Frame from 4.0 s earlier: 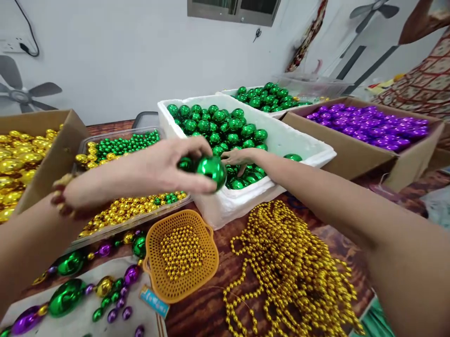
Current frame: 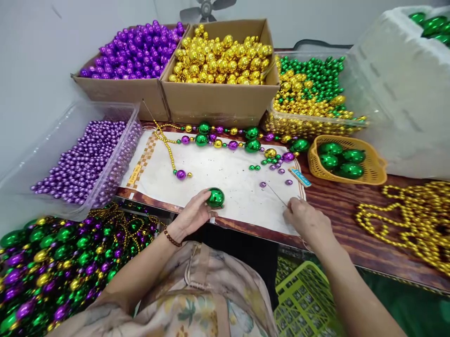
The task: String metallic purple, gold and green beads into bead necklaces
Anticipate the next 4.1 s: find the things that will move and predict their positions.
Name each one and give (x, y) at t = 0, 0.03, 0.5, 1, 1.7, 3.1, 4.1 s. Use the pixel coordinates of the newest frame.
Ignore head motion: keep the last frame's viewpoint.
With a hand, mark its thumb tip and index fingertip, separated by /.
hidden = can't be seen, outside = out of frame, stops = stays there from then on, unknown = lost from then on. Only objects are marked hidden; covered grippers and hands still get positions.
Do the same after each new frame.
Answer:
large green bead: (215, 198) (216, 198) (230, 195) (230, 183) (226, 167) (278, 212) (260, 215)
long threaded needle: (278, 196) (279, 197) (307, 213) (254, 205) (239, 208) (295, 200) (269, 195)
small light purple bead: (263, 184) (263, 184) (263, 184) (263, 184) (263, 184) (265, 185) (267, 174)
left hand: (212, 190)/(216, 191) (214, 191)/(217, 190) (242, 210)/(239, 186) (245, 194)/(244, 175) (230, 165)/(230, 158) (263, 185)/(266, 186) (273, 170)/(275, 171)
right hand: (291, 206)/(292, 209) (292, 207)/(292, 208) (306, 223)/(304, 223) (260, 232)/(255, 232) (248, 235)/(242, 234) (285, 227)/(282, 229) (279, 231)/(274, 232)

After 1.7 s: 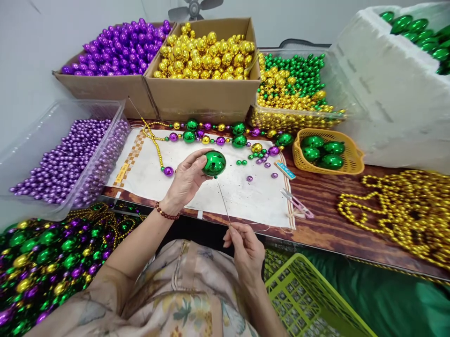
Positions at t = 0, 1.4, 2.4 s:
large green bead: (214, 163) (265, 206) (248, 209)
long threaded needle: (224, 201) (278, 191) (253, 188)
small light purple bead: (250, 179) (250, 179) (250, 167)
left hand: (208, 156)/(211, 151) (248, 179)/(251, 180) (254, 162)/(256, 164)
right hand: (231, 227)/(227, 227) (267, 218)/(266, 220) (262, 222)/(258, 224)

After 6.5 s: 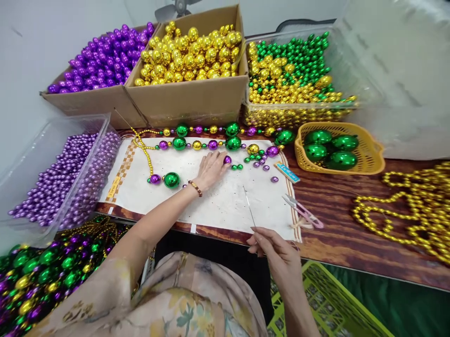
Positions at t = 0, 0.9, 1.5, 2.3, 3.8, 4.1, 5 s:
long threaded needle: (250, 208) (256, 199) (252, 202) (235, 207) (241, 189) (250, 189) (248, 194)
large gold bead: hidden hidden (233, 147) (229, 172) (243, 196) (251, 209) (252, 212)
left hand: (228, 164)/(226, 157) (217, 81)/(212, 81) (230, 146)/(238, 136) (228, 167)/(230, 163) (243, 192)/(244, 186) (254, 208)/(251, 197) (240, 165)/(241, 164)
right hand: (255, 233)/(250, 229) (263, 226)/(255, 222) (257, 229)/(249, 225) (241, 236)/(235, 231) (241, 218)/(235, 211) (247, 220)/(244, 220) (254, 226)/(252, 227)

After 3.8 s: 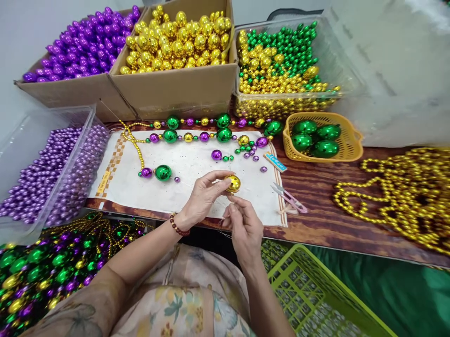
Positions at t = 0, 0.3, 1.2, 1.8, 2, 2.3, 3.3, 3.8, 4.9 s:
long threaded needle: (232, 178) (241, 178) (239, 183) (230, 187) (230, 187) (232, 186) (240, 174) (242, 179) (227, 178)
large purple bead: (217, 155) (217, 155) (217, 155) (217, 155) (217, 155) (217, 155) (226, 153) (232, 157) (226, 149)
large gold bead: (233, 183) (241, 197) (243, 200) (237, 205) (236, 205) (236, 201) (243, 195) (244, 203) (233, 202)
small green bead: (225, 159) (225, 159) (229, 158) (224, 162) (224, 161) (227, 165) (241, 185) (243, 191) (230, 191)
left hand: (233, 180)/(234, 174) (244, 195)/(242, 186) (231, 154)/(232, 154) (225, 159)/(226, 157) (225, 160)/(225, 157) (231, 169)/(230, 156) (230, 159)/(231, 149) (235, 165)/(239, 148) (224, 150)/(226, 137)
right hand: (232, 205)/(226, 199) (238, 208)/(235, 208) (245, 214)/(243, 214) (241, 220)/(238, 221) (242, 219)/(237, 221) (239, 215)/(236, 216) (245, 207)/(242, 208) (244, 215)/(241, 216) (236, 214)/(232, 215)

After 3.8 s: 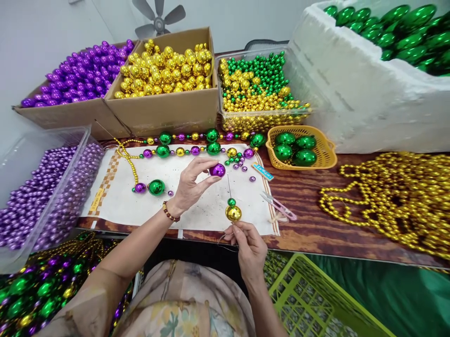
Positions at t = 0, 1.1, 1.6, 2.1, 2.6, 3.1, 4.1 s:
long threaded needle: (230, 190) (216, 190) (219, 190) (221, 189) (222, 189) (228, 197) hidden
large purple bead: (217, 170) (210, 164) (214, 168) (216, 174) (218, 175) (223, 183) (222, 183)
large gold bead: (233, 213) (223, 213) (223, 211) (226, 208) (228, 206) (228, 212) (227, 210)
small green bead: (231, 202) (220, 203) (222, 200) (223, 198) (225, 197) (227, 202) (227, 203)
left hand: (220, 178)/(222, 163) (209, 165)/(210, 153) (212, 170)/(215, 159) (214, 176)/(217, 163) (217, 178)/(216, 164) (228, 192)/(223, 171) (229, 196)/(227, 171)
right hand: (235, 226)/(232, 227) (226, 226)/(223, 227) (226, 223)/(222, 224) (229, 221)/(224, 223) (230, 217)/(225, 220) (229, 221)/(222, 224) (226, 217)/(223, 220)

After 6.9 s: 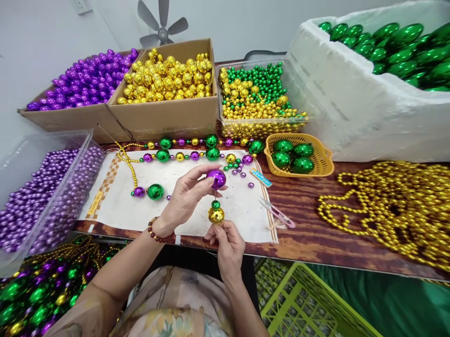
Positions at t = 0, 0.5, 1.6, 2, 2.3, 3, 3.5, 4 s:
long threaded needle: (216, 196) (214, 197) (238, 183) (237, 190) (238, 188) (231, 192) (225, 194) (221, 193)
large purple bead: (216, 179) (212, 179) (237, 190) (237, 197) (238, 196) (230, 186) (222, 187) (222, 184)
large gold bead: (216, 215) (219, 217) (239, 209) (241, 213) (241, 213) (237, 212) (233, 213) (221, 206)
small green bead: (216, 205) (216, 207) (239, 202) (240, 208) (241, 207) (234, 200) (228, 202) (221, 196)
small gold bead: hidden hidden hidden hidden hidden (219, 162) (216, 164) (223, 173)
left hand: (215, 178)/(221, 168) (216, 180)/(216, 169) (231, 144)/(233, 141) (233, 116)/(238, 117) (231, 120)/(234, 120) (219, 158)/(222, 161) (216, 161)/(218, 163) (223, 169)/(226, 171)
right hand: (216, 223)/(213, 229) (221, 226)/(216, 232) (239, 215)/(234, 219) (245, 218)/(237, 223) (245, 219)/(238, 225) (240, 223)/(237, 231) (237, 224)/(234, 232) (220, 216)/(219, 223)

